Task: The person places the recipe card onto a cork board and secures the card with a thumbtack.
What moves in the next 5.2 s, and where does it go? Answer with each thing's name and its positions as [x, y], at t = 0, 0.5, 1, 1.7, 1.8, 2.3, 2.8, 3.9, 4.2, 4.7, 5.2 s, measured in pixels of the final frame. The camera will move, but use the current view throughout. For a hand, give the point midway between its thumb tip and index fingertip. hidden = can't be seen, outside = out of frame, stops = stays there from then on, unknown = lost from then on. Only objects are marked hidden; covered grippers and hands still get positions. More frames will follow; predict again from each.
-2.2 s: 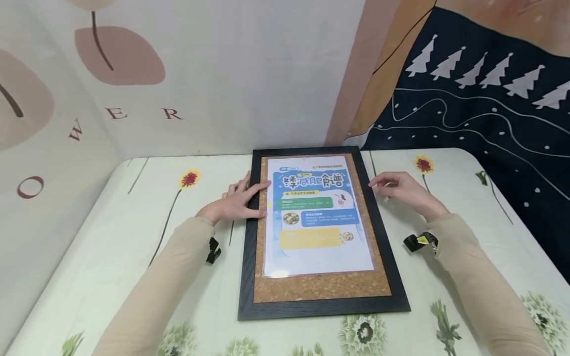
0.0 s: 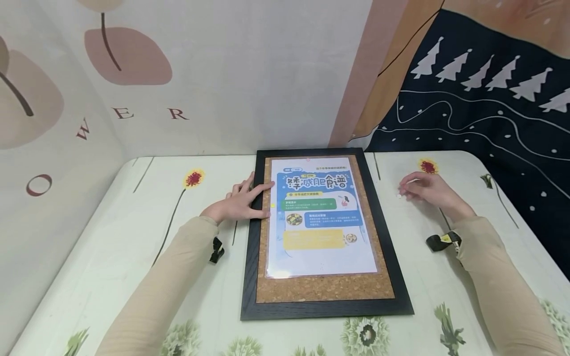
pink thumbtack: [403, 194] [398, 188] [389, 188] [378, 193] [376, 194] [369, 199] [362, 203] stops
right hand: [395, 184] [389, 184] [382, 185] [370, 193] [367, 195] [360, 202] [353, 205] stops

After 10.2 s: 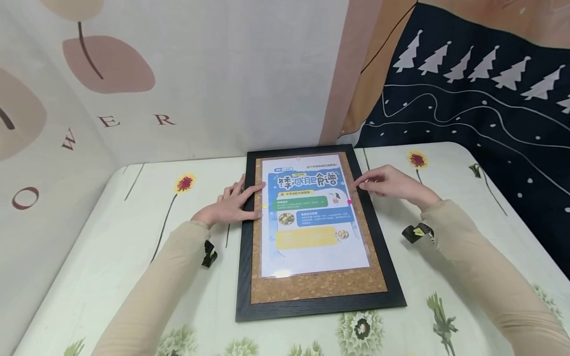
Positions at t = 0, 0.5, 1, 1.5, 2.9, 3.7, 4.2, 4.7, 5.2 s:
white thumbtack: hidden hidden hidden [392, 189] [375, 183] [356, 192] [349, 195] [340, 204] [331, 209]
right hand: [352, 186] [366, 187] [379, 184] [383, 187] [364, 185] [348, 194] [340, 198] [332, 206] [324, 212]

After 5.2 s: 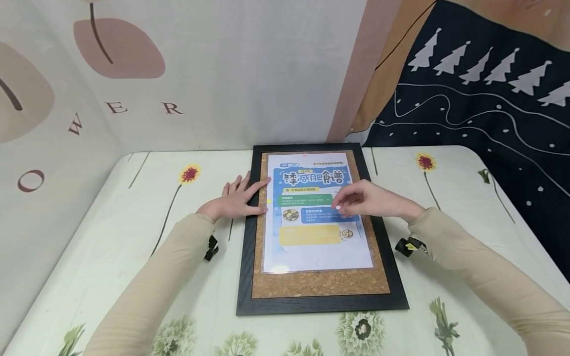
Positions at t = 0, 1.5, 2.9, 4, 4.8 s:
white thumbtack: [338, 208] [327, 228] [319, 259] stops
right hand: [330, 211] [319, 232] [310, 266] stops

